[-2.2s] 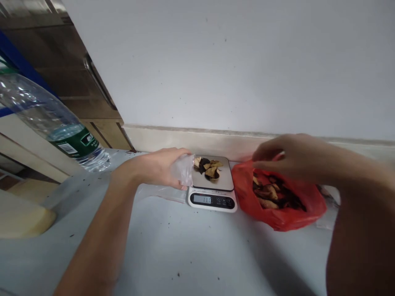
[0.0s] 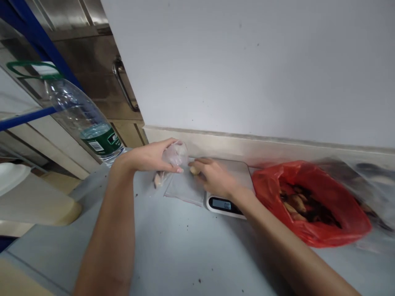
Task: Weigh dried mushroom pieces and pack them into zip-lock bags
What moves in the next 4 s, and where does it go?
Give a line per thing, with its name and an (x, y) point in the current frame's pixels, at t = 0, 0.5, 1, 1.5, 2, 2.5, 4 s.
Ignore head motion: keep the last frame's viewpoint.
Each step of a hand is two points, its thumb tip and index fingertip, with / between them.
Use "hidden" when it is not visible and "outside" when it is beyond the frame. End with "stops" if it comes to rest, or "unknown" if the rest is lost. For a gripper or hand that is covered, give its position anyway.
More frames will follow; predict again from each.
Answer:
clear zip-lock bag: (171, 165) (192, 171) (252, 178) (254, 176) (241, 184) (246, 182) outside
bunch of dried mushroom pieces: (164, 174) (188, 182) (264, 202) (255, 199) (236, 199) (244, 196) outside
left hand: (185, 170)/(181, 143) (211, 175)/(210, 142) (244, 176)/(246, 164) (249, 157)/(235, 156) (250, 153)/(249, 164) (252, 150)/(241, 169) (378, 186)/(363, 197)
right hand: (199, 173)/(192, 174) (217, 150)/(214, 149) (278, 150)/(282, 160) (285, 147)/(296, 152) (260, 161)/(260, 168) (252, 156)/(257, 166) outside

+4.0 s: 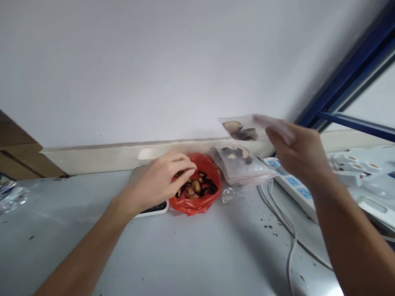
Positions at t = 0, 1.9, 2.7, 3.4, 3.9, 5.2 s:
bunch of dried mushroom pieces: hidden hidden (195, 162) (155, 180) stops
left hand: (192, 170)/(196, 177) (99, 224)/(108, 220) (106, 225)/(114, 218) (99, 226)/(106, 218) (87, 210)/(102, 204) (133, 202)/(133, 200)
right hand: (255, 136)/(241, 124) (193, 196)/(183, 188) (185, 173)/(177, 168) (150, 182)/(143, 176) (152, 166)/(145, 167) (190, 184)/(188, 188)

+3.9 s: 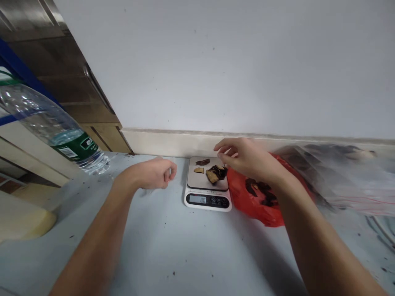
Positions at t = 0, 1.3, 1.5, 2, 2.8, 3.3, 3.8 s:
clear zip-lock bag: hidden hidden hidden hidden (167, 198) (170, 191) (170, 185)
brown dried mushroom slice: hidden hidden hidden hidden hidden (220, 160) (196, 177)
left hand: (160, 187)/(169, 184) (202, 190)/(201, 188) (204, 190)/(201, 188) (202, 187)/(200, 188) (198, 186)/(199, 182) (187, 182)/(187, 177) (174, 194)/(172, 184)
right hand: (221, 156)/(211, 156) (259, 184)/(256, 189) (251, 179)/(250, 184) (245, 177)/(239, 182) (257, 176)/(248, 177) (227, 167)/(215, 162) (234, 164)/(221, 155)

